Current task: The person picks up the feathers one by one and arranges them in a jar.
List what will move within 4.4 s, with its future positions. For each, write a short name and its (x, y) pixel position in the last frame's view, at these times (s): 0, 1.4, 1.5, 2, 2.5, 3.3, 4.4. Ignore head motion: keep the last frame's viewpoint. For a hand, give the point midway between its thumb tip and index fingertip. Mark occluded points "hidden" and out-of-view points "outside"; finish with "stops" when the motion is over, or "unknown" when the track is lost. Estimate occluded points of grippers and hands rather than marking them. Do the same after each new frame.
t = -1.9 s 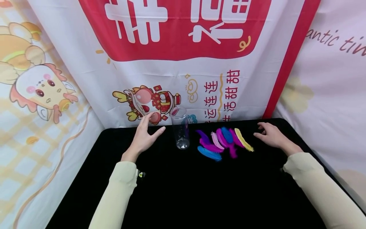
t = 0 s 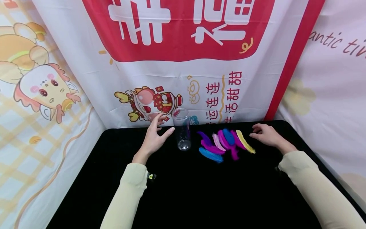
left hand: (166, 120) (169, 117) (169, 116) (171, 116) (174, 115) (175, 114) (179, 114)
right hand: (248, 131) (245, 134) (246, 135) (245, 136) (244, 137) (241, 138) (240, 139)

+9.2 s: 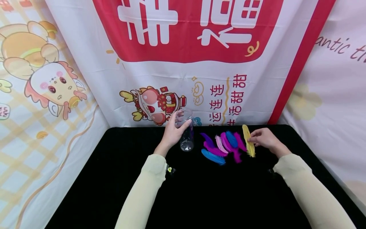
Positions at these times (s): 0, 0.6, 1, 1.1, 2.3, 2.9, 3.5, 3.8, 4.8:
yellow feather: (249, 141) (248, 139) (247, 137) (247, 137) (244, 134) (244, 133) (242, 132) (241, 131) (238, 129)
right hand: (245, 139) (244, 137) (243, 136) (243, 135) (241, 132) (240, 130) (239, 129) (238, 129) (236, 127)

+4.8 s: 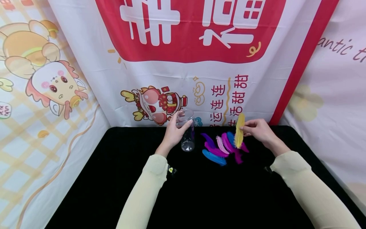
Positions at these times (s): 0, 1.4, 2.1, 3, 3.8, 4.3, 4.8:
yellow feather: (240, 130) (235, 126) (233, 124) (229, 122) (227, 117) (227, 113) (225, 110)
right hand: (237, 127) (232, 123) (230, 121) (227, 119) (225, 114) (226, 111) (222, 107)

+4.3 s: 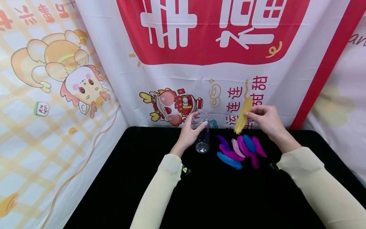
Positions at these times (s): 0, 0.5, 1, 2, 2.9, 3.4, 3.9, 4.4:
yellow feather: (244, 115) (241, 112) (238, 109) (231, 104) (224, 102) (219, 101) (215, 103) (210, 108)
right hand: (242, 113) (239, 109) (236, 106) (229, 102) (222, 100) (217, 98) (212, 101) (208, 106)

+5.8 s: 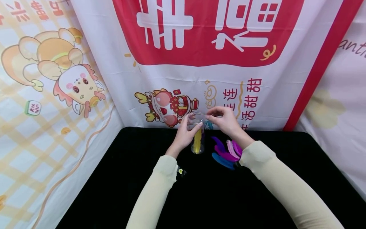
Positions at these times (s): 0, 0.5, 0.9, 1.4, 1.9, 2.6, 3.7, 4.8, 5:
right hand: (204, 115) (212, 118) (219, 119) (227, 124) (237, 131) (246, 136) (250, 142) stops

